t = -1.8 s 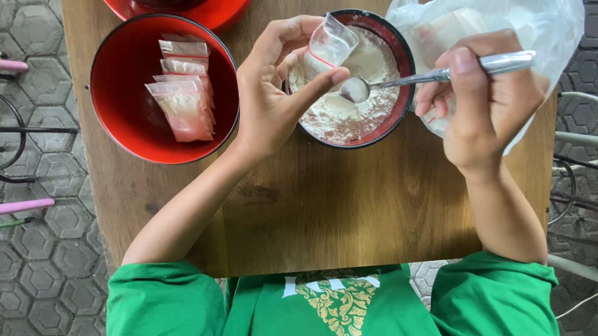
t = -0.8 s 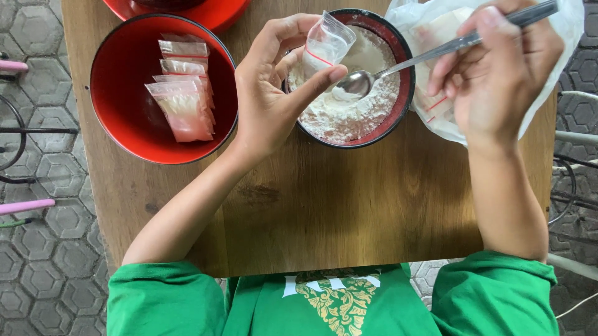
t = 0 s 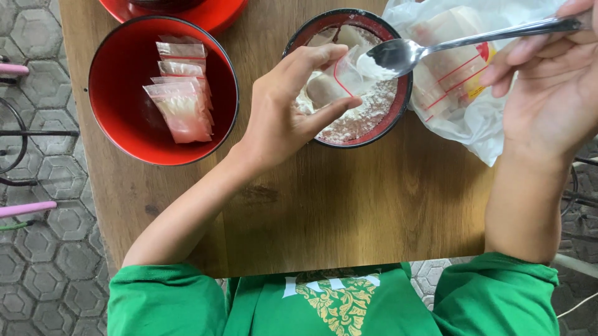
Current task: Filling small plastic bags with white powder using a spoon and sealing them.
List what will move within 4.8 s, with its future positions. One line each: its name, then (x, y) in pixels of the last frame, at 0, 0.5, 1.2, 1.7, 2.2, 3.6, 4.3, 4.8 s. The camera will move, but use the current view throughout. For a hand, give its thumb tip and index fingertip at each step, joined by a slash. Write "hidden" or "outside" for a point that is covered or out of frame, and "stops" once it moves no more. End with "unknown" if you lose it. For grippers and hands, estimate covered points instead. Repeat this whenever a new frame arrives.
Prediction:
small clear zip bag: (342, 77) (339, 78) (310, 31) (315, 34) (314, 34) (334, 65) (330, 80) (318, 49)
metal spoon: (467, 41) (416, 138) (433, 70) (405, 80) (418, 60) (480, 44) (413, 135) (435, 78)
left hand: (358, 101)/(341, 54) (359, 102)/(344, 53) (325, 56)/(307, 13) (328, 61)/(310, 16) (327, 60)/(309, 16) (351, 92)/(333, 43) (358, 101)/(341, 54) (338, 73)/(315, 28)
right hand: outside/(554, 12) (454, 157)/(442, 144) (488, 38)/(466, 60) (440, 54)/(425, 73) (463, 23)/(446, 46) outside/(554, 41) (455, 159)/(453, 142) (502, 61)/(480, 77)

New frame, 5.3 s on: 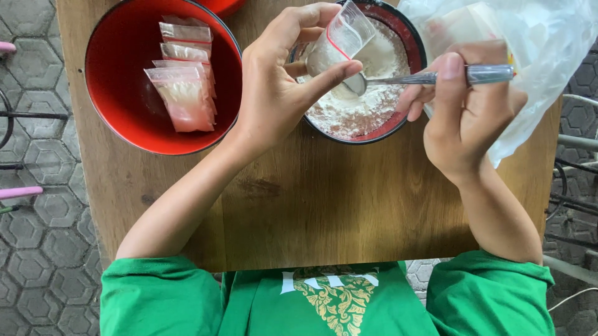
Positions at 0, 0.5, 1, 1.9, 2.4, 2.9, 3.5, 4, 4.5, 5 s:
small clear zip bag: (340, 40) (341, 40) (340, 39) (353, 68) (349, 73) (345, 49) (338, 37) (340, 37) (340, 38) (332, 26)
metal spoon: (420, 79) (427, 63) (437, 48) (498, 32) (457, 116) (492, 73) (429, 78) (426, 70) (436, 58) (456, 42)
left hand: (359, 66)/(338, 22) (360, 66)/(340, 21) (359, 66)/(339, 20) (375, 95)/(361, 43) (375, 96)/(360, 44) (365, 78)/(347, 27) (357, 62)/(337, 18) (359, 63)/(337, 19) (359, 64)/(338, 18) (354, 51)/(329, 7)
right hand: (459, 58)/(445, 72) (472, 29)/(458, 50) (489, 6)/(469, 31) outside/(557, 49) (519, 125)/(479, 140) outside/(518, 116) (469, 60)/(456, 71) (460, 45)/(445, 62) (478, 24)/(462, 46) outside/(501, 23)

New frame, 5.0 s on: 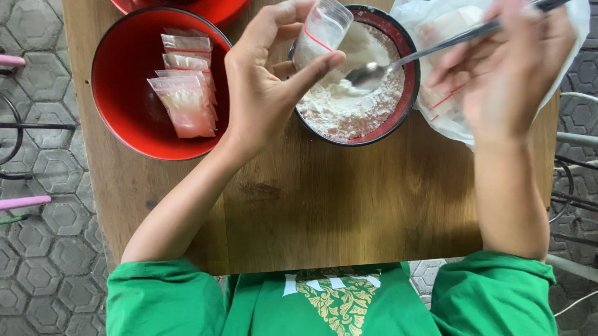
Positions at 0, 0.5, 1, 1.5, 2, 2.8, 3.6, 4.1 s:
small clear zip bag: (321, 34) (344, 70) (340, 73) (323, 35) (326, 39) (326, 40) (342, 62) (340, 75)
metal spoon: (444, 45) (478, 36) (433, 131) (460, 72) (421, 73) (427, 74) (479, 32) (459, 95)
left hand: (343, 57)/(318, 16) (365, 95)/(350, 46) (363, 94)/(348, 48) (342, 57)/(319, 17) (343, 60)/(321, 20) (344, 61)/(322, 22) (359, 88)/(341, 43) (363, 97)/(349, 51)
right hand: (510, 3)/(486, 25) outside/(550, 37) (483, 157)/(472, 138) (563, 54)/(520, 72) (454, 38)/(439, 58) (460, 40)/(444, 59) outside/(543, 43) (531, 105)/(507, 111)

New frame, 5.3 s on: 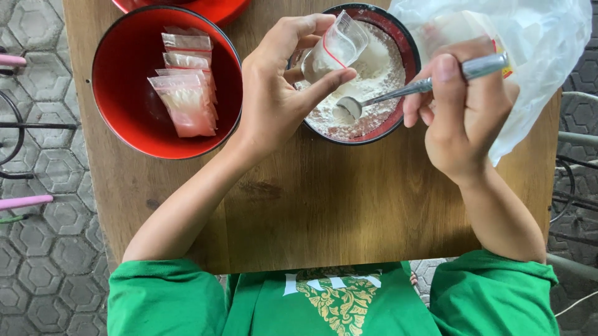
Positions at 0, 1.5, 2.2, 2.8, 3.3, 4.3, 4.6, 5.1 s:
small clear zip bag: (335, 49) (347, 72) (337, 49) (338, 50) (336, 50) (341, 75) (345, 70) (337, 51)
metal spoon: (416, 88) (471, 43) (467, 89) (424, 84) (436, 60) (430, 123) (454, 111) (445, 95)
left hand: (353, 73)/(330, 27) (365, 96)/(351, 48) (355, 76)/(332, 30) (355, 77)/(333, 31) (355, 76)/(332, 32) (365, 94)/(349, 46) (364, 92)/(346, 46) (355, 77)/(332, 31)
right hand: (450, 58)/(432, 76) outside/(563, 17) (576, 79)/(507, 103) (459, 55)/(445, 74) (488, 10)/(467, 41) (473, 143)/(474, 126) (546, 145)/(518, 129) (488, 76)/(468, 90)

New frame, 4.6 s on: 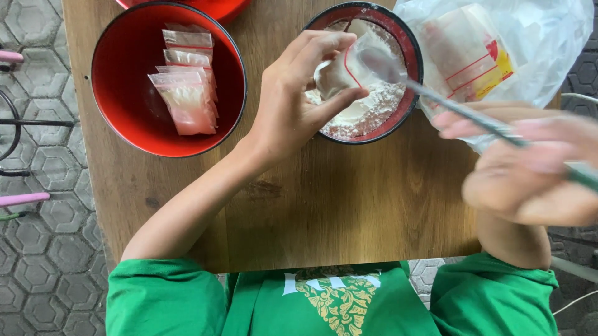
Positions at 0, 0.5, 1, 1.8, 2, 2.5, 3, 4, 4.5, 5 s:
small clear zip bag: (348, 68) (341, 48) (341, 50) (341, 50) (340, 50) (350, 72) (349, 59) (347, 57) (347, 56) (351, 60)
metal spoon: (458, 109) (449, 94) (421, 87) (453, 60) (462, 70) (473, 57) (486, 97) (419, 83) (436, 68) (485, 48)
left hand: (366, 90)/(350, 43) (358, 75)/(336, 29) (359, 75)/(336, 30) (359, 76)/(336, 31) (358, 75)/(337, 31) (369, 94)/(353, 46) (365, 84)/(347, 40) stops
right hand: (550, 144)/(521, 128) (493, 75)/(472, 89) (457, 61)/(442, 80) (513, 12)/(492, 36) (586, 13)/(537, 29) (588, 56)/(553, 43) outside/(521, 141) (455, 53)/(441, 72) (483, 27)/(466, 53) outside/(570, 15)

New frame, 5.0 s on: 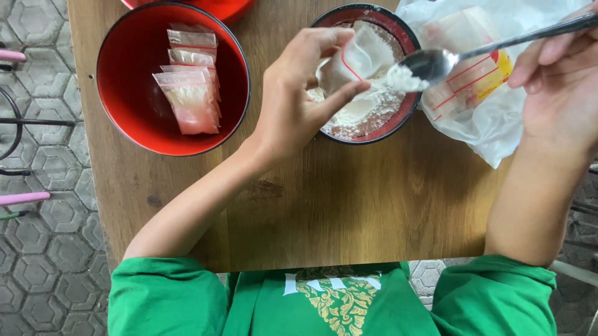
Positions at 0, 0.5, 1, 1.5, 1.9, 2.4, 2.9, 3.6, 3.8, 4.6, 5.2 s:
small clear zip bag: (353, 60) (349, 72) (349, 59) (348, 51) (348, 53) (348, 53) (348, 53) (347, 51) (357, 70) (349, 70) (347, 59)
metal spoon: (486, 49) (464, 79) (485, 96) (441, 96) (419, 88) (432, 70) (432, 60) (467, 50) (481, 30) (435, 126) (496, 100)
left hand: (367, 85)/(350, 40) (371, 95)/(357, 49) (365, 85)/(348, 40) (364, 76)/(345, 34) (365, 78)/(345, 35) (366, 78)/(345, 36) (366, 79)/(345, 34) (364, 75)/(346, 34) (371, 94)/(358, 49) (369, 95)/(355, 51) (355, 89)/(337, 48)
right hand: outside/(569, 17) (562, 88)/(509, 89) outside/(518, 140) (489, 77)/(463, 88) (453, 65)/(438, 81) (481, 31)/(462, 55) (474, 15)/(454, 41) outside/(538, 24) outside/(551, 22) (424, 147)/(476, 143) (552, 113)/(535, 118)

